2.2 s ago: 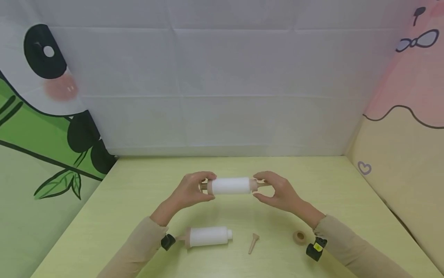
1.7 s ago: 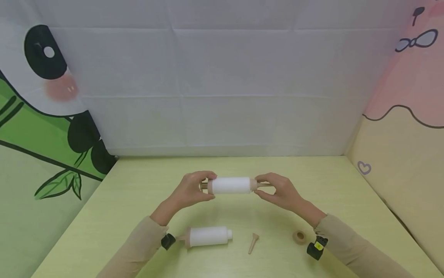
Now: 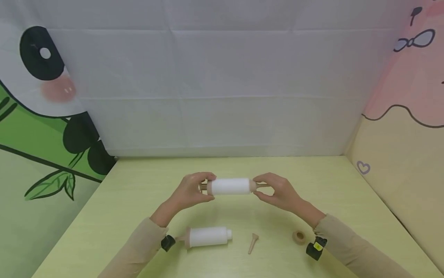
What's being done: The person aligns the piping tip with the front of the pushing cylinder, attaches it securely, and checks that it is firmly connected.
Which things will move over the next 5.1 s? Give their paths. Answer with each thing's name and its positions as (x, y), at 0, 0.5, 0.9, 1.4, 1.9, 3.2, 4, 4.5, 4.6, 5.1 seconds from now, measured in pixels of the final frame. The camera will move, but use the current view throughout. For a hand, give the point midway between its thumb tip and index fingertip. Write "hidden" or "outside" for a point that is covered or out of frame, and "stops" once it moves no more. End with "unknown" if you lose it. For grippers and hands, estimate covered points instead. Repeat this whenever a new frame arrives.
white piping syringe with beige nozzle: (230, 186) (232, 186) (232, 187) (231, 187) (239, 187) (240, 185) (236, 185) (228, 184) (226, 184) (213, 185)
left hand: (209, 190) (209, 190) (209, 191) (209, 191) (214, 190) (213, 188) (209, 189) (203, 187) (201, 187) (192, 189)
right hand: (248, 187) (248, 187) (247, 188) (246, 189) (252, 188) (252, 186) (254, 185) (259, 184) stops

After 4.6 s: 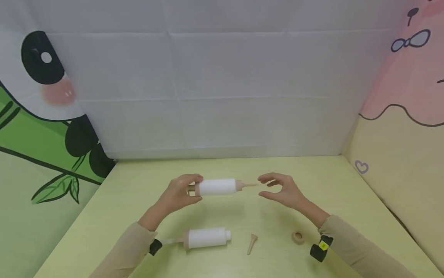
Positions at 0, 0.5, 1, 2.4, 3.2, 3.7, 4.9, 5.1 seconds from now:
white piping syringe with beige nozzle: (218, 187) (206, 188) (206, 192) (205, 197) stops
left hand: (196, 190) (188, 192) (185, 194) (187, 195) (197, 187) (216, 191) (243, 217) (245, 225)
right hand: (254, 186) (256, 188) (259, 191) (261, 197) (270, 200) (277, 206) (285, 218) (287, 220)

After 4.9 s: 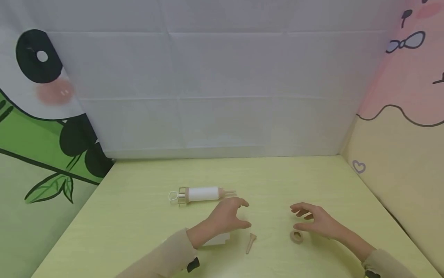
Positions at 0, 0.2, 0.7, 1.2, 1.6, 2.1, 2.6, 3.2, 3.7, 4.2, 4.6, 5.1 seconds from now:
long beige piping tip: (250, 243) (250, 243) (250, 243) (250, 243) (252, 241) (253, 244) (253, 247) (254, 241) (248, 221) (240, 209) (240, 201) (242, 197)
beige coupler ring: (296, 236) (296, 236) (296, 236) (296, 236) (296, 236) (296, 236) (297, 236) (298, 235) (296, 234) (286, 229) (273, 216) (259, 205)
left hand: (243, 215) (245, 223) (249, 233) (249, 238) (247, 238) (249, 237) (249, 237) (248, 227) (241, 211) (233, 199) (232, 192) (233, 188)
right hand: (284, 215) (286, 218) (287, 223) (286, 225) (285, 228) (286, 230) (287, 233) (286, 235) (285, 235) (277, 228) (265, 216) (251, 206)

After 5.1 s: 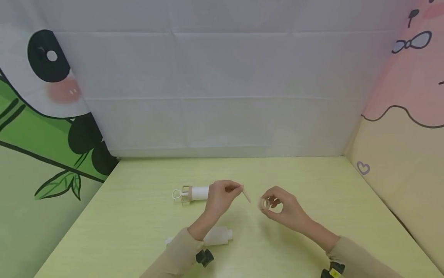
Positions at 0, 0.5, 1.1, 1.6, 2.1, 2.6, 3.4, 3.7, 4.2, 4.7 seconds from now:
long beige piping tip: (246, 195) (249, 192) (253, 192) (256, 192) (258, 193) (260, 195) (262, 197) stops
beige coupler ring: (264, 204) (255, 199) (253, 194) (251, 191) (250, 192) (252, 193) stops
left hand: (236, 187) (239, 184) (240, 185) (240, 186) (241, 190) (243, 193) (247, 200) (249, 201) (249, 201) (243, 200)
right hand: (256, 205) (249, 200) (246, 194) (245, 192) (244, 193) (246, 194) stops

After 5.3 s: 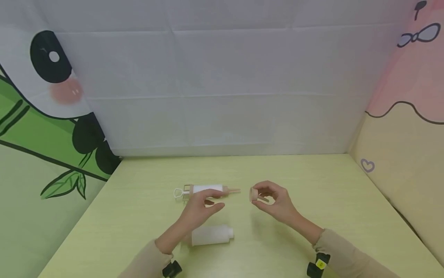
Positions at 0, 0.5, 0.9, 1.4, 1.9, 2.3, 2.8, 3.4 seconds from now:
white piping cylinder with plunger: (210, 236) (210, 236) (210, 236) (210, 235) (209, 234) (212, 224) (219, 202) (226, 200)
left hand: (218, 199) (204, 209) (199, 225) (195, 233) (196, 236) (198, 226) (204, 204) (211, 201)

